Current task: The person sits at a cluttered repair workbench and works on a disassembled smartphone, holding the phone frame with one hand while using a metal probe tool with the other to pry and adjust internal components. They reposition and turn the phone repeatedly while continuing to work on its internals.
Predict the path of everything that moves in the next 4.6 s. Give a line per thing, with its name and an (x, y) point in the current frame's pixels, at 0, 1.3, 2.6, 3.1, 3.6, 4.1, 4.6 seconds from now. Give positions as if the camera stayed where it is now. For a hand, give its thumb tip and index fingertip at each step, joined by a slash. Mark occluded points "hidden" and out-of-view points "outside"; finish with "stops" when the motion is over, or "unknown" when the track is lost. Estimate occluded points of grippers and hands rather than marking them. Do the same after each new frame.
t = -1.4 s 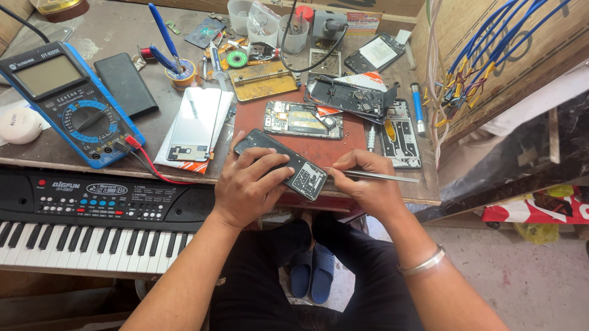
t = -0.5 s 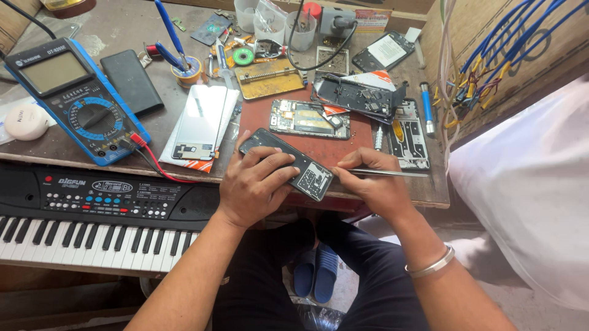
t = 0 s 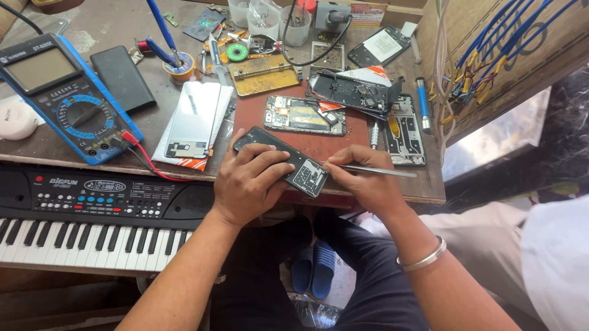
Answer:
black smartphone frame: (282, 161) (280, 161) (279, 158) (280, 157) (279, 157) (282, 161) (287, 175)
metal tweezers: (375, 170) (366, 156) (357, 152) (362, 146) (353, 143) (368, 144) (433, 198)
left hand: (288, 181)/(290, 167) (287, 181)/(289, 167) (287, 176)/(289, 162) (286, 176)/(289, 164) (286, 176)/(288, 163) (288, 181)/(290, 167) (285, 192)/(294, 183)
right hand: (331, 167)/(335, 164) (324, 161)/(329, 160) (316, 157)/(320, 154) (314, 156)/(317, 155) (311, 151)/(314, 150) (330, 167)/(342, 166) (394, 185)/(394, 181)

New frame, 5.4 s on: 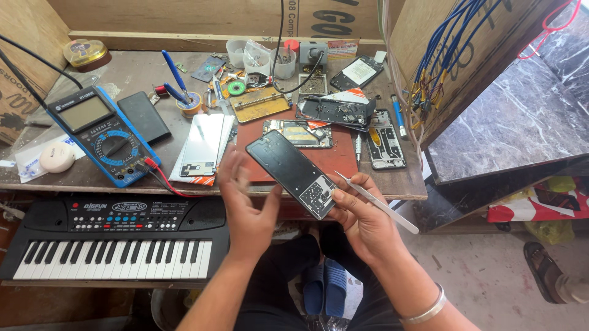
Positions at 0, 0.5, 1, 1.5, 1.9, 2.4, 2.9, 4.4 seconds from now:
black smartphone frame: (293, 173) (285, 177) (283, 158) (270, 150) (266, 151) (262, 148) (261, 160) (260, 170)
metal tweezers: (377, 202) (360, 210) (360, 195) (378, 192) (392, 195) (391, 204) (385, 208) (342, 180)
left hand: (280, 187)/(239, 151) (289, 177)/(303, 163) (286, 154)/(295, 144) (272, 149)/(276, 134) (268, 150)/(267, 133) (265, 146)/(267, 130) (286, 167)/(259, 135) (293, 185)/(260, 144)
right hand: (341, 193)/(352, 178) (329, 182)/(344, 185) (332, 177)/(350, 170) (369, 166)/(353, 162) (363, 177)/(356, 174) (380, 179)/(357, 186) (383, 180)/(353, 184) (314, 175)/(316, 177)

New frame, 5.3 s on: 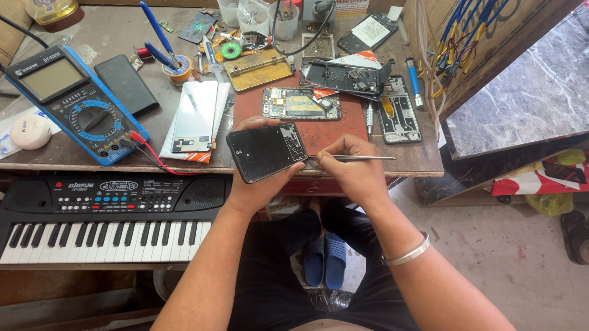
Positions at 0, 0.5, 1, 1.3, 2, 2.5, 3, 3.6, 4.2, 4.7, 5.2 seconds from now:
metal tweezers: (352, 157) (353, 159) (348, 164) (342, 175) (353, 156) (357, 153) (352, 153) (354, 158) (349, 143) (354, 149) (356, 154)
left hand: (305, 165)/(269, 122) (304, 166)/(267, 124) (306, 162)/(268, 122) (303, 164)/(277, 128) (305, 164)/(271, 124) (304, 164)/(270, 123) (303, 164)/(269, 123) (304, 166)/(282, 134) (303, 166)/(286, 137) (303, 167)/(286, 138) (301, 166)/(273, 125)
right hand: (321, 156)/(326, 157) (321, 156)/(325, 157) (316, 156)/(320, 155) (314, 160)/(319, 156) (321, 154)/(325, 153) (319, 154)/(324, 155) (316, 155)/(322, 156) (317, 158)/(321, 158) (312, 152)/(319, 152) (313, 151)/(318, 148) (319, 151)/(323, 148)

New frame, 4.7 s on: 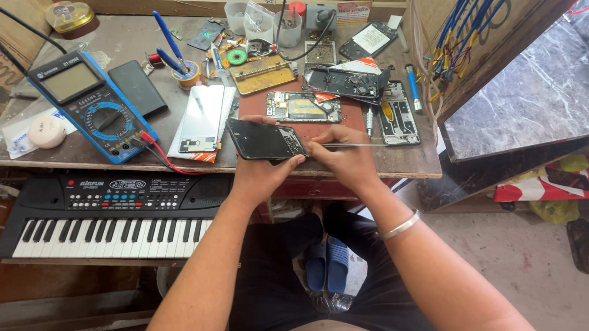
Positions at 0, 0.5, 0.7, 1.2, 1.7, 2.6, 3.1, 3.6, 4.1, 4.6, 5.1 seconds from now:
metal tweezers: (350, 144) (352, 149) (351, 145) (348, 143) (343, 141) (336, 134) (338, 130) (336, 127) (336, 128) (340, 142) (348, 155)
left hand: (301, 161)/(285, 134) (299, 160)/(273, 121) (300, 162)/(282, 128) (298, 158)/(274, 121) (300, 156)/(281, 126) (301, 157)/(285, 132) stops
right hand: (311, 146)/(316, 144) (316, 146)/(321, 143) (314, 146)/(321, 146) (311, 145)/(318, 147) (306, 142)/(312, 141) (306, 139)/(312, 139) (305, 136)/(309, 136) (301, 131)/(308, 134) (301, 132)/(309, 133) (308, 145)/(316, 144) (322, 165)/(326, 165)

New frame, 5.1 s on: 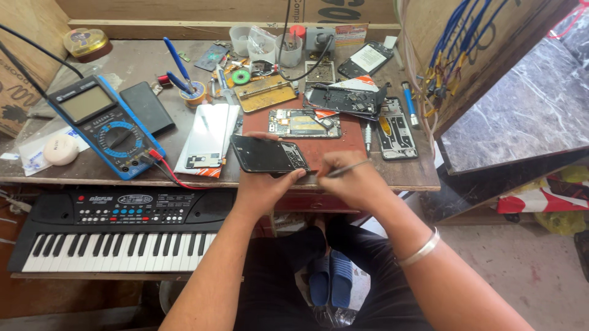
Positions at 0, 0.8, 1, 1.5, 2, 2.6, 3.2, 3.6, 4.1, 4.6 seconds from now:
black smartphone frame: (269, 154) (297, 172) (306, 203) (335, 228) (312, 186) (326, 200) (280, 159) (283, 163) stops
metal tweezers: (346, 169) (394, 191) (394, 191) (391, 189) (414, 204) (410, 224) (414, 208) (358, 231) (338, 213) (358, 215)
left hand: (301, 176)/(286, 151) (334, 224)/(277, 126) (362, 278)/(300, 153) (259, 180)/(341, 155) (355, 238)/(291, 136) (367, 245)/(340, 179) (282, 153)/(286, 150) (283, 160)/(293, 157) (280, 172)/(286, 171) (299, 184)/(305, 174)
right hand: (322, 179)/(325, 179) (363, 166)/(363, 158) (353, 161)/(357, 153) (361, 157)/(355, 154) (382, 173)/(373, 177) (366, 185)/(378, 190) (377, 182)/(385, 185) (323, 208)/(353, 198) (326, 183)/(335, 183) (326, 190)/(345, 183)

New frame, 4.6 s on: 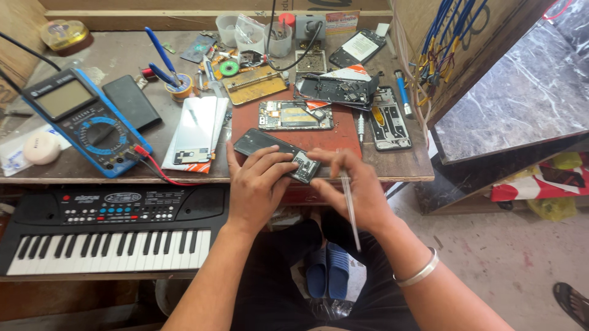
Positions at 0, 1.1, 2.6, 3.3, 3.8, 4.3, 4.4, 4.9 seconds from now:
black smartphone frame: (277, 155) (273, 159) (275, 160) (278, 164) (278, 164) (268, 161) stops
metal tweezers: (350, 207) (365, 147) (379, 161) (372, 224) (385, 175) (362, 141) (359, 140) (326, 153)
left hand: (289, 177)/(295, 166) (284, 184)/(292, 173) (285, 183)/(291, 176) (318, 229)/(310, 227) (310, 223)/(298, 206) (296, 195)/(295, 172) (295, 196)/(294, 172) (290, 193)/(292, 174)
right hand: (317, 183)/(337, 175) (328, 154)/(329, 155) (342, 160)/(348, 157) (331, 228)/(343, 222) (342, 169)/(352, 158) (320, 156)/(331, 156) (319, 157)/(330, 157) (308, 158)/(318, 155)

